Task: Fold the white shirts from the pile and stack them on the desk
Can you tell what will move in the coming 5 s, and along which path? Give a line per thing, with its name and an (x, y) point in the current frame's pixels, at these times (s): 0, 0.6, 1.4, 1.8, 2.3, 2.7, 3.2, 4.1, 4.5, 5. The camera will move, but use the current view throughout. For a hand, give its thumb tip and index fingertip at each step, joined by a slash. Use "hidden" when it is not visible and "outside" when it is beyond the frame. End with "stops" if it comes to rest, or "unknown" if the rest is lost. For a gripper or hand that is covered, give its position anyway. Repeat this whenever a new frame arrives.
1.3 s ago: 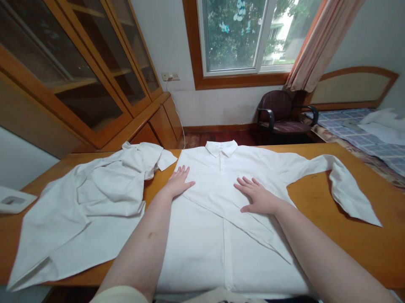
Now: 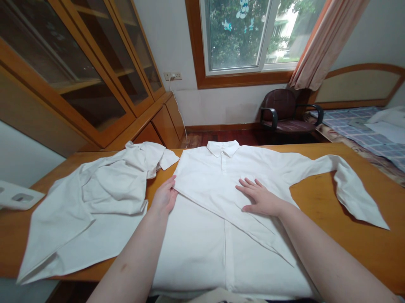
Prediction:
left hand: (175, 182)/(176, 176) (173, 182)/(172, 179) (177, 185)/(175, 178) (190, 192)/(186, 179) (190, 189)/(185, 178) (196, 179)/(188, 172) (202, 170)/(194, 159) unknown

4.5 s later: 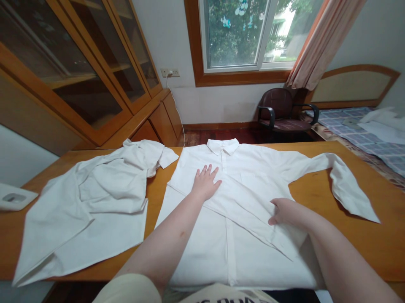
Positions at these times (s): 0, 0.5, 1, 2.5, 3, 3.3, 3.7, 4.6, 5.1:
right hand: (272, 223)/(269, 206) (316, 192)/(332, 194) (332, 196)/(331, 193) (246, 184)/(249, 195) (257, 181)/(257, 190) (267, 172)/(266, 176) (255, 186)/(259, 172) (276, 174)/(280, 171) (290, 169)/(282, 167)

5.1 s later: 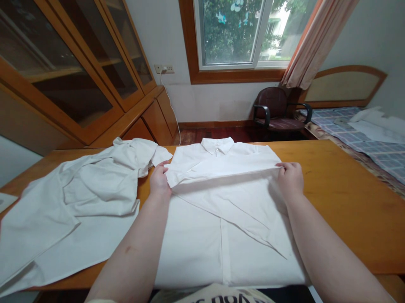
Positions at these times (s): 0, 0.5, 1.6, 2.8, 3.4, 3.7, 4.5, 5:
right hand: (284, 168)/(276, 166) (273, 171)/(278, 168) (278, 173)/(279, 174) (277, 174)/(279, 174) (276, 166)/(276, 172) (273, 168)/(277, 176) (273, 168)/(277, 175) (275, 168)/(276, 170)

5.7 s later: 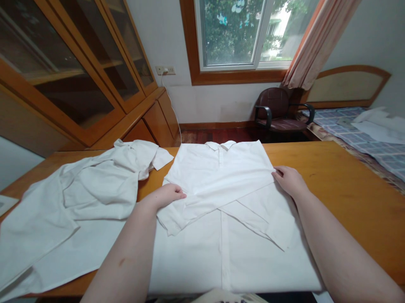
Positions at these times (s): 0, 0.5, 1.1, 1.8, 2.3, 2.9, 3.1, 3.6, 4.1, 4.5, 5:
left hand: (184, 197)/(179, 200) (186, 195)/(180, 200) (185, 200)/(180, 203) (179, 201)/(175, 201) (178, 201)/(174, 200) (202, 224)/(204, 214) (198, 218)/(200, 219) (215, 209)/(218, 191) (214, 215)/(216, 189) (212, 199)/(210, 183) unknown
right hand: (273, 172)/(273, 169) (273, 180)/(272, 178) (274, 177)/(275, 181) (280, 173)/(282, 178) (276, 173)/(281, 178) (273, 173)/(274, 176) (272, 173)/(274, 176) (272, 175)/(273, 172) (269, 174)/(270, 165) (276, 171)/(277, 173) (275, 169)/(276, 173)

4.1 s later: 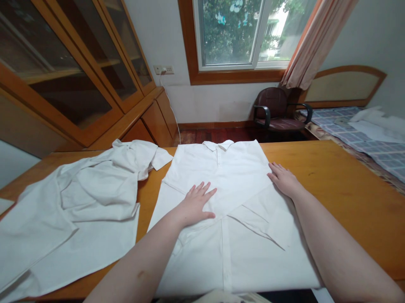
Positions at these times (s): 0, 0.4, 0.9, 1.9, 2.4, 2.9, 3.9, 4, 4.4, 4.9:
left hand: (214, 214)/(216, 189) (212, 199)/(209, 182) unknown
right hand: (268, 173)/(269, 164) (275, 170)/(276, 172) (274, 168)/(275, 172) (239, 176)/(238, 164) (243, 155)/(250, 146) (248, 151)/(255, 143) (258, 148)/(263, 144) (260, 148)/(264, 146) (260, 147)/(263, 148) (264, 145)/(266, 147)

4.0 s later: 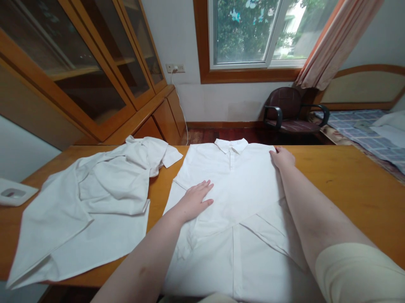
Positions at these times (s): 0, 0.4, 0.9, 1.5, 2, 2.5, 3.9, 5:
right hand: (272, 151)/(276, 149) (273, 150)/(276, 151) (277, 148)/(278, 150) (274, 147)/(276, 148) (280, 148)/(280, 148) (254, 170)/(254, 158) (300, 175)/(299, 183) (301, 186)/(302, 191)

